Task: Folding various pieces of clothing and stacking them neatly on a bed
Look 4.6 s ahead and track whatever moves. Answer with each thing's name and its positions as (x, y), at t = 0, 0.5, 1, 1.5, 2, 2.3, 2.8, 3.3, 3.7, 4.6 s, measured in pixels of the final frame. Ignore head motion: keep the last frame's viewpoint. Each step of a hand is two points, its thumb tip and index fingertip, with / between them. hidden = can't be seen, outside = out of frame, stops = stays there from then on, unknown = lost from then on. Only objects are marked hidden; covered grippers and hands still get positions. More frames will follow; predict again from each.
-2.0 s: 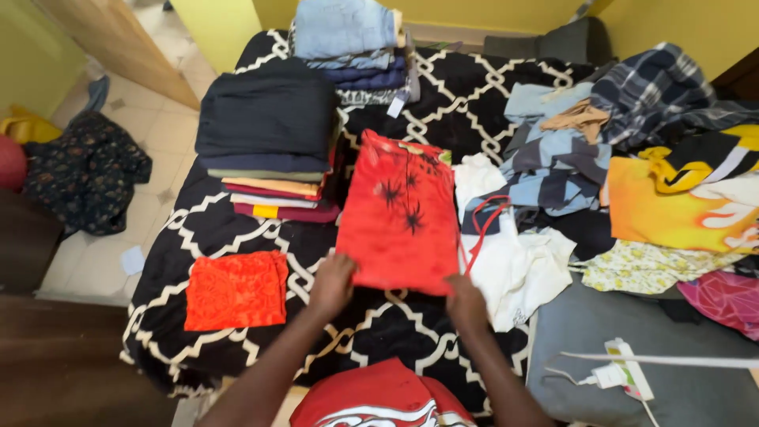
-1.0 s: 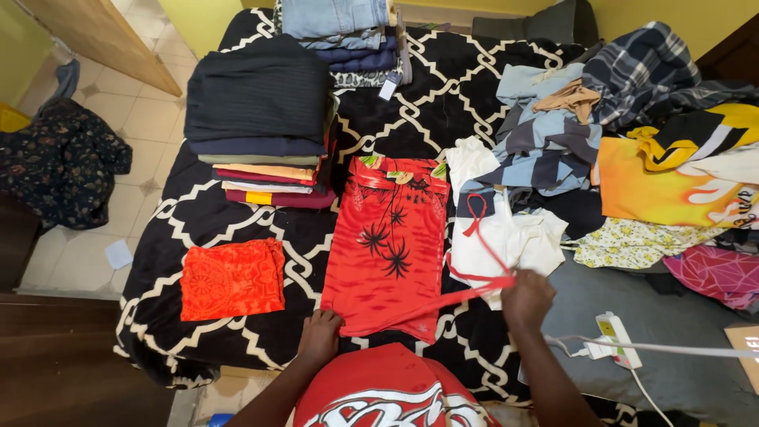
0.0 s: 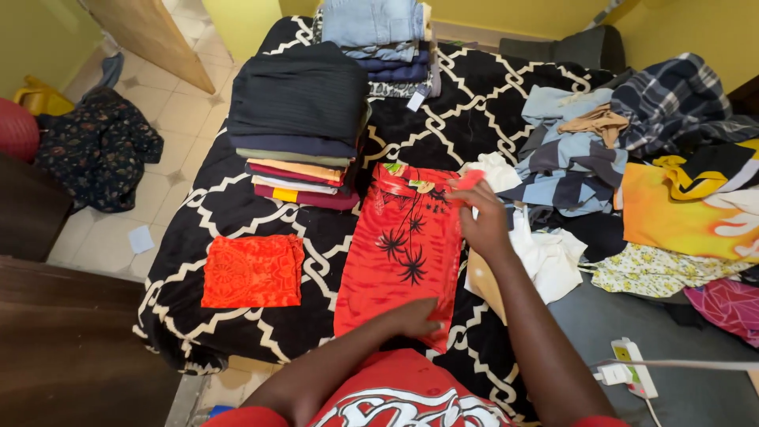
red palm-tree print garment: (401, 253) (402, 253) (403, 256) (406, 274) (410, 257) (409, 253) (408, 256) (404, 277) (406, 253) (407, 264)
left hand: (441, 324)/(437, 306) (408, 328)/(412, 323) (353, 311)/(343, 304) (355, 342)/(360, 341) (347, 269)/(349, 274) (345, 281)/(339, 280) (358, 305)/(354, 313) (356, 300)/(350, 307) (364, 241)/(346, 234) (372, 263)/(372, 252)
right hand: (462, 206)/(445, 198) (448, 283)/(433, 279) (439, 315)/(446, 319) (449, 348)/(449, 340) (479, 288)/(472, 294) (464, 301)/(466, 306) (455, 308)/(456, 311) (465, 317)/(464, 321) (460, 253)/(464, 256) (445, 283)/(448, 269)

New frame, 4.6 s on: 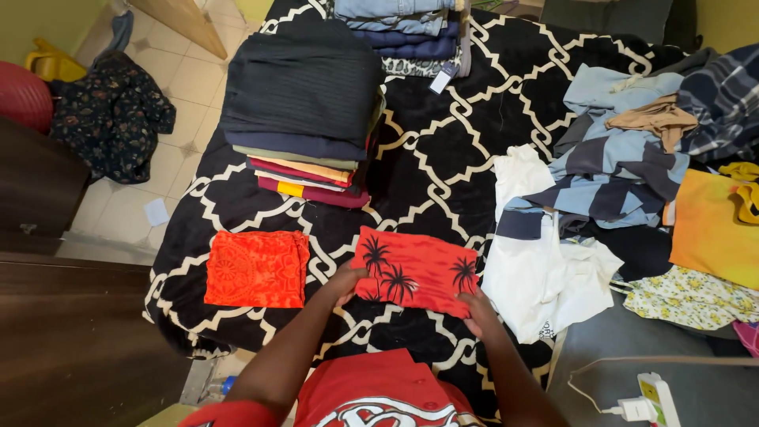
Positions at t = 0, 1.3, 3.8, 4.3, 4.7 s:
red palm-tree print garment: (414, 272) (258, 262) stops
yellow, black and white striped jersey: (742, 190) (742, 190) outside (542, 321) (505, 341)
left hand: (375, 275)/(377, 260) (309, 378)/(313, 373) unknown
right hand: (454, 299)/(458, 281) (448, 345)/(441, 341) outside (559, 418)/(529, 401) (523, 354)/(510, 330)

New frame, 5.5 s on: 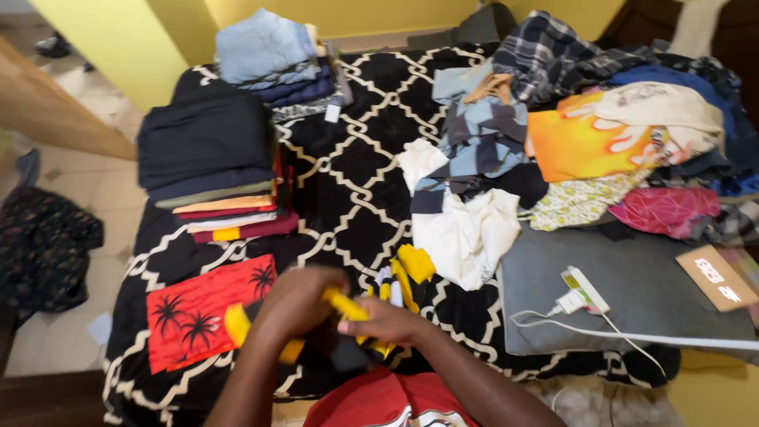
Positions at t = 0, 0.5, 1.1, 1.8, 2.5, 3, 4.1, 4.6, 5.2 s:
yellow, black and white striped jersey: (350, 320) (349, 237) (334, 292) (354, 282) (349, 304) (373, 312) (359, 279) (347, 314) (331, 329)
left hand: (333, 308)/(347, 297) (343, 287)/(319, 258) (313, 291)/(271, 236) (302, 273)/(306, 265) (351, 312)/(344, 272) (302, 335)/(296, 297) (282, 235)/(292, 234) (338, 271)/(345, 282) (356, 300)/(368, 281)
right hand: (343, 318)/(346, 318) (370, 245)/(367, 244) (383, 280)/(365, 265) (415, 242)/(407, 230) (379, 277)/(359, 269) (437, 239)/(421, 247) (413, 209)/(406, 216) (362, 260)/(355, 247) (353, 270)/(347, 281)

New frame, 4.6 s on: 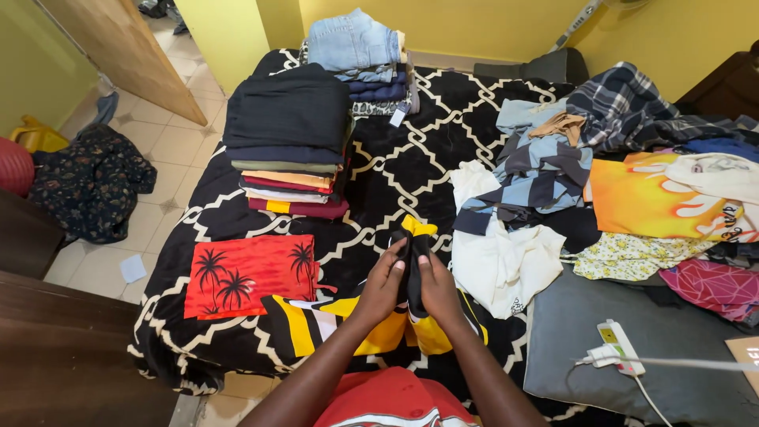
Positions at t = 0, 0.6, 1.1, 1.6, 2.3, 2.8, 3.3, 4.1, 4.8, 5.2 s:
yellow, black and white striped jersey: (397, 302) (383, 311) (382, 304) (384, 313) (412, 288) (416, 265) (426, 251) (424, 273) (378, 251) (387, 232)
left hand: (399, 260)/(403, 272) (414, 291)/(428, 276) (389, 272)/(382, 234) (392, 302)/(400, 277) (421, 234)/(434, 203) (444, 177)/(448, 147) (447, 149)/(462, 110) (440, 197)/(476, 138) (402, 143)/(413, 96) (363, 36)/(345, 32)
right hand: (423, 256)/(416, 243) (416, 262)/(406, 271) (427, 270)/(405, 258) (431, 287)/(407, 282) (456, 239)/(431, 211) (472, 205)/(492, 166) (501, 169)/(504, 153) (459, 227)/(467, 206) (403, 348)/(393, 336) (504, 282)/(498, 272)

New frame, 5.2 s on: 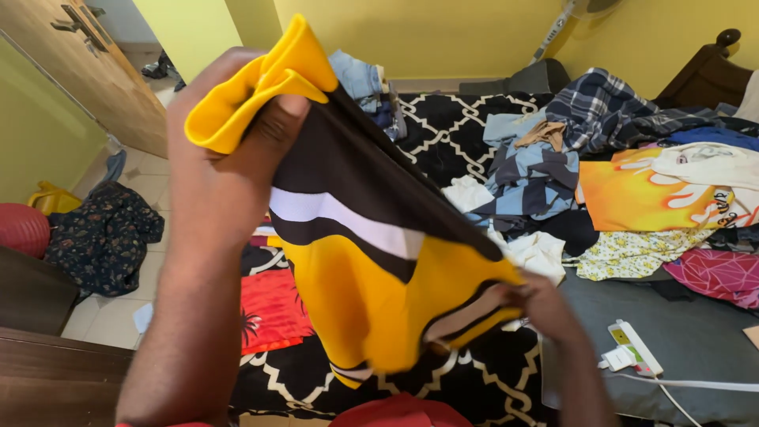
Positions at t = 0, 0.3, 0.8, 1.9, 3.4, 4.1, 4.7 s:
yellow, black and white striped jersey: (374, 255) (377, 234) (407, 180) (400, 297) (392, 277) (388, 280) (397, 279)
left hand: (309, 92)/(298, 88) (307, 113)/(302, 104) (349, 42)/(335, 32) (308, 394)/(327, 379) (350, 372)/(335, 357) (330, 376)/(333, 374) (343, 316)/(346, 310)
right hand: (501, 293)/(494, 283) (613, 261)/(624, 242) (635, 153)/(631, 145) (522, 384)/(504, 372) (399, 401)/(379, 361) (397, 383)/(379, 358) (408, 347)/(417, 352)

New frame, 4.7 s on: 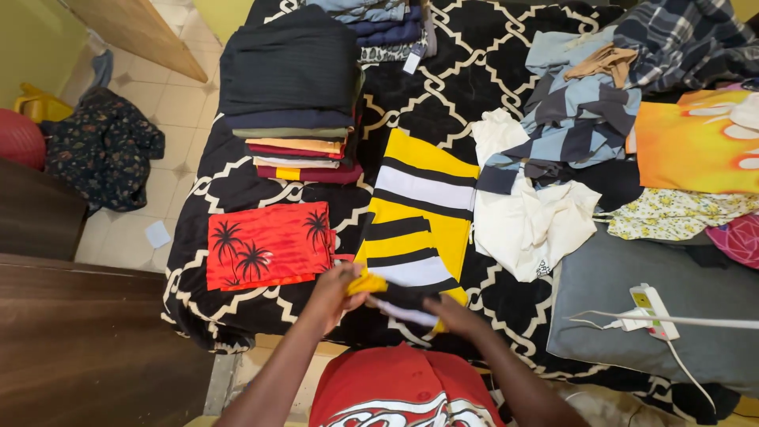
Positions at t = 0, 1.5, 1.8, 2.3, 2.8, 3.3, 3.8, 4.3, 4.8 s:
yellow, black and white striped jersey: (415, 231) (413, 229) (417, 256) (422, 241) (420, 239) (414, 251) (343, 252) (267, 246) (267, 246)
left hand: (357, 270)/(360, 262) (402, 260)/(412, 254) (395, 282)/(402, 288) (378, 235)/(379, 247) (377, 240)/(358, 236) (376, 251)/(372, 241) (293, 266)/(292, 242) (218, 289)/(205, 273) (299, 252)/(276, 235)
right hand: (421, 300)/(428, 301) (416, 291)/(395, 283) (416, 299)/(403, 290) (445, 217)/(445, 206) (451, 248)/(476, 254) (443, 259)/(450, 253) (379, 258)/(389, 238) (359, 285)/(366, 270) (437, 331)/(435, 326)

